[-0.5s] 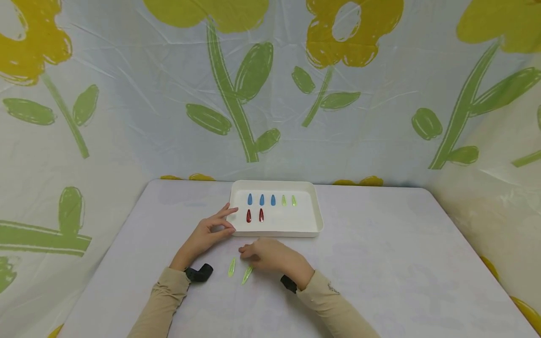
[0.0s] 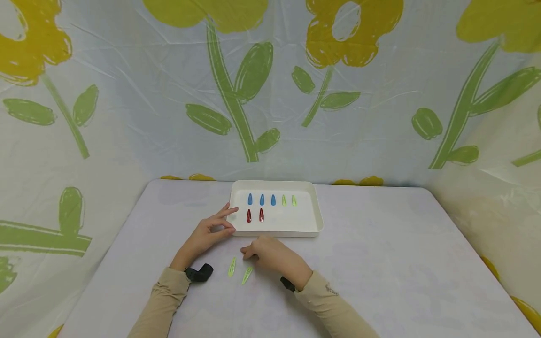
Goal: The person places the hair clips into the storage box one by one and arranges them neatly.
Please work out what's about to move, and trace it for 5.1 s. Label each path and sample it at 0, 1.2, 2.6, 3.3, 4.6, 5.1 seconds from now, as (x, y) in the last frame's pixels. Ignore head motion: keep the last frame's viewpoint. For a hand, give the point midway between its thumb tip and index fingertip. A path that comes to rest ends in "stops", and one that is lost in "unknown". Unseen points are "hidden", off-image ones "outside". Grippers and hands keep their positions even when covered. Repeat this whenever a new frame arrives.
red hair clip: (250, 255) (252, 255) (255, 251) (256, 247) (267, 217) (275, 205)
right hand: (249, 260) (248, 260) (256, 256) (264, 254) (264, 227) (272, 205)

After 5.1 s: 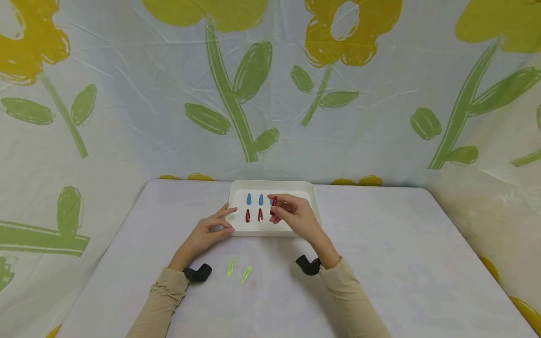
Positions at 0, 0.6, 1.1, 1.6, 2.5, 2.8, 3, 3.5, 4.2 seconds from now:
red hair clip: (274, 205) (277, 198) (275, 197) (273, 203) (272, 213) stops
right hand: (271, 205) (277, 195) (275, 197) (273, 204) (274, 213) (273, 216) stops

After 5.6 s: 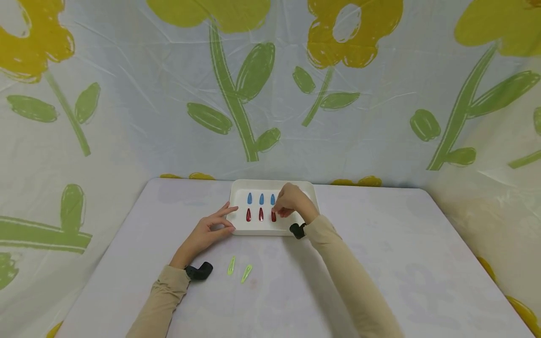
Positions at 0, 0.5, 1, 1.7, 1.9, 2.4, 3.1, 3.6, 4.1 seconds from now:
light green hair clip: (246, 274) (246, 274) (246, 274) (246, 274) (246, 274) (247, 275) (249, 277) (249, 272) (254, 257)
right hand: (275, 211) (266, 211) (254, 232) (243, 270) (245, 274) (247, 277) (251, 279) (252, 273) (257, 261)

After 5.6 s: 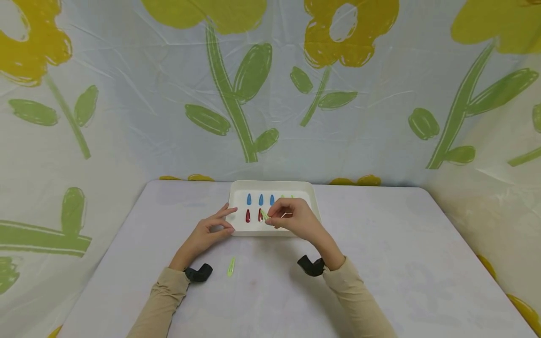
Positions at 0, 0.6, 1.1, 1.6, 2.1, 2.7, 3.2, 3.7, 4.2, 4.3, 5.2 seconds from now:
light green hair clip: (265, 216) (274, 198) (282, 195) (285, 197) (285, 202) (285, 210) (284, 214) stops
right hand: (269, 222) (277, 204) (282, 196) (284, 195) (284, 200) (286, 208) (286, 215) stops

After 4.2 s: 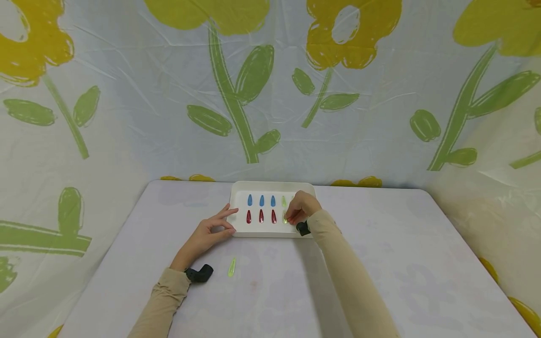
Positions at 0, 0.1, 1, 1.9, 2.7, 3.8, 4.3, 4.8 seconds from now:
right hand: (287, 219) (287, 219) (288, 216) (277, 202) (249, 229) (234, 269) stops

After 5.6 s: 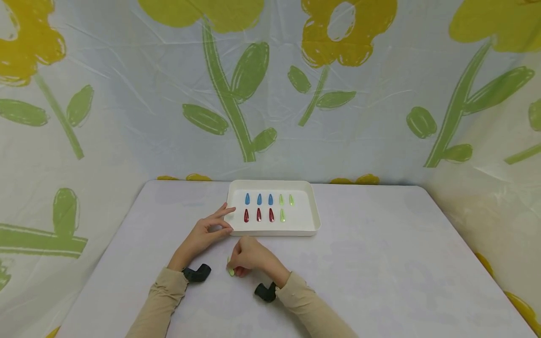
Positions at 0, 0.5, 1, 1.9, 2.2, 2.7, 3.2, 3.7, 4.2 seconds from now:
light green hair clip: (230, 268) (234, 262) (242, 251) (263, 223) (270, 214) (279, 201) (289, 198) (291, 201) (293, 210)
right hand: (231, 269) (235, 264) (242, 253) (263, 224) (271, 214) (279, 203) (290, 196) (292, 201) (294, 209)

